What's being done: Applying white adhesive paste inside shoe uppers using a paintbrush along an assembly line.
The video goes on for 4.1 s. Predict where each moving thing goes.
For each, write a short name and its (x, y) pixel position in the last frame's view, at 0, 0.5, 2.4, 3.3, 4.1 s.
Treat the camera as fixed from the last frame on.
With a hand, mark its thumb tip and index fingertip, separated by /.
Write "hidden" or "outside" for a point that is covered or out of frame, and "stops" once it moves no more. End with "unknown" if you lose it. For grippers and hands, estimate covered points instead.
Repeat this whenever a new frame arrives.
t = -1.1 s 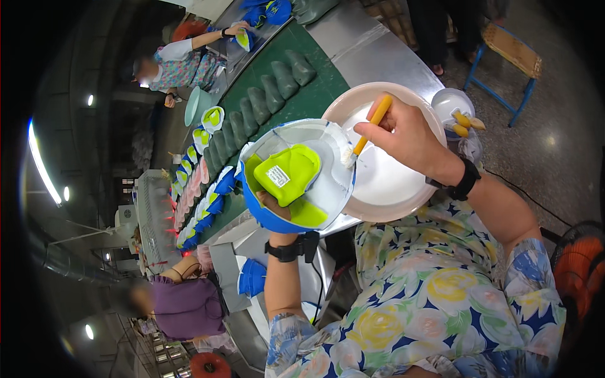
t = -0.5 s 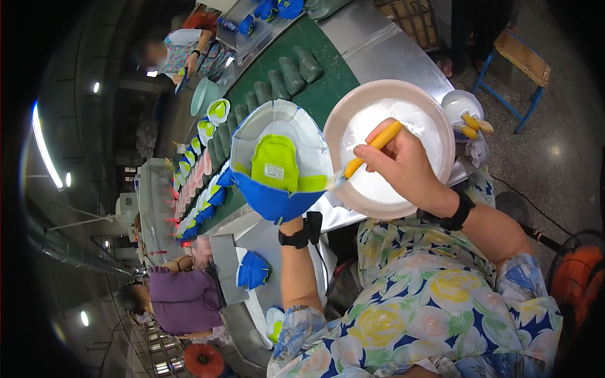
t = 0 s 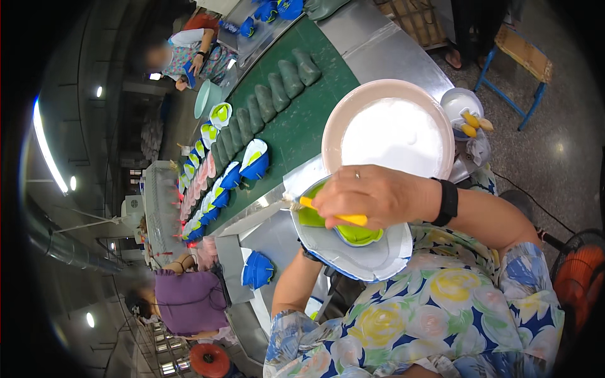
yellow-handled paintbrush: (326, 208) (353, 150) hidden (384, 155) (380, 167)
blue shoe upper with lime lining: hidden hidden (267, 154) (256, 165) (256, 165)
blue shoe upper with lime lining: (257, 269) (257, 269) (257, 269) (264, 255) (296, 241)
right hand: (334, 226)/(329, 214) (351, 156)/(352, 142) unknown

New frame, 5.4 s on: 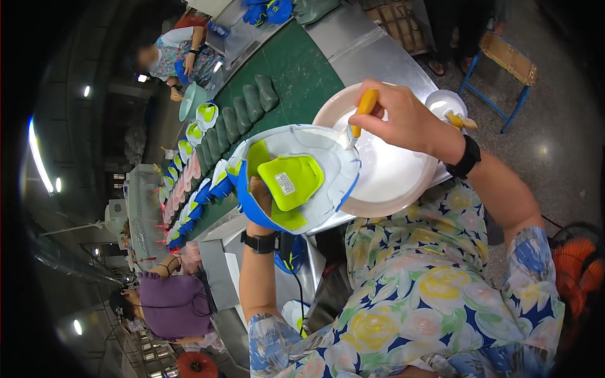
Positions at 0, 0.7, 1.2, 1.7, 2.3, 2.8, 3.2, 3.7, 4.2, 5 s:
yellow-handled paintbrush: (360, 115) (354, 155) (339, 167) (336, 155) (357, 186) (351, 143) (389, 146) (406, 141) (404, 141) (359, 160)
blue shoe upper with lime lining: (298, 178) (277, 160) (323, 213) (326, 211) (321, 212) (312, 205) (261, 154) (258, 145) stops
blue shoe upper with lime lining: (290, 255) (290, 255) (290, 255) (290, 255) (290, 255) (290, 255) (290, 255) (290, 255) (290, 255) (275, 231)
left hand: (256, 171)/(274, 152) (246, 182)/(240, 164) (292, 185)/(308, 170) (301, 188)/(316, 170) (278, 208)/(289, 184) (268, 199)/(284, 180) (251, 161)/(255, 157) (259, 182)/(251, 176) (235, 171)/(238, 169) (269, 234)/(265, 224)
right hand: (354, 121)/(363, 108) (346, 149)/(358, 148) (341, 180)/(339, 160) (336, 162)/(336, 146) (367, 195)/(360, 194) (348, 147)/(358, 135) (390, 143)/(393, 133) (408, 142)/(409, 131) (407, 139)/(406, 129) (358, 167)/(361, 157)

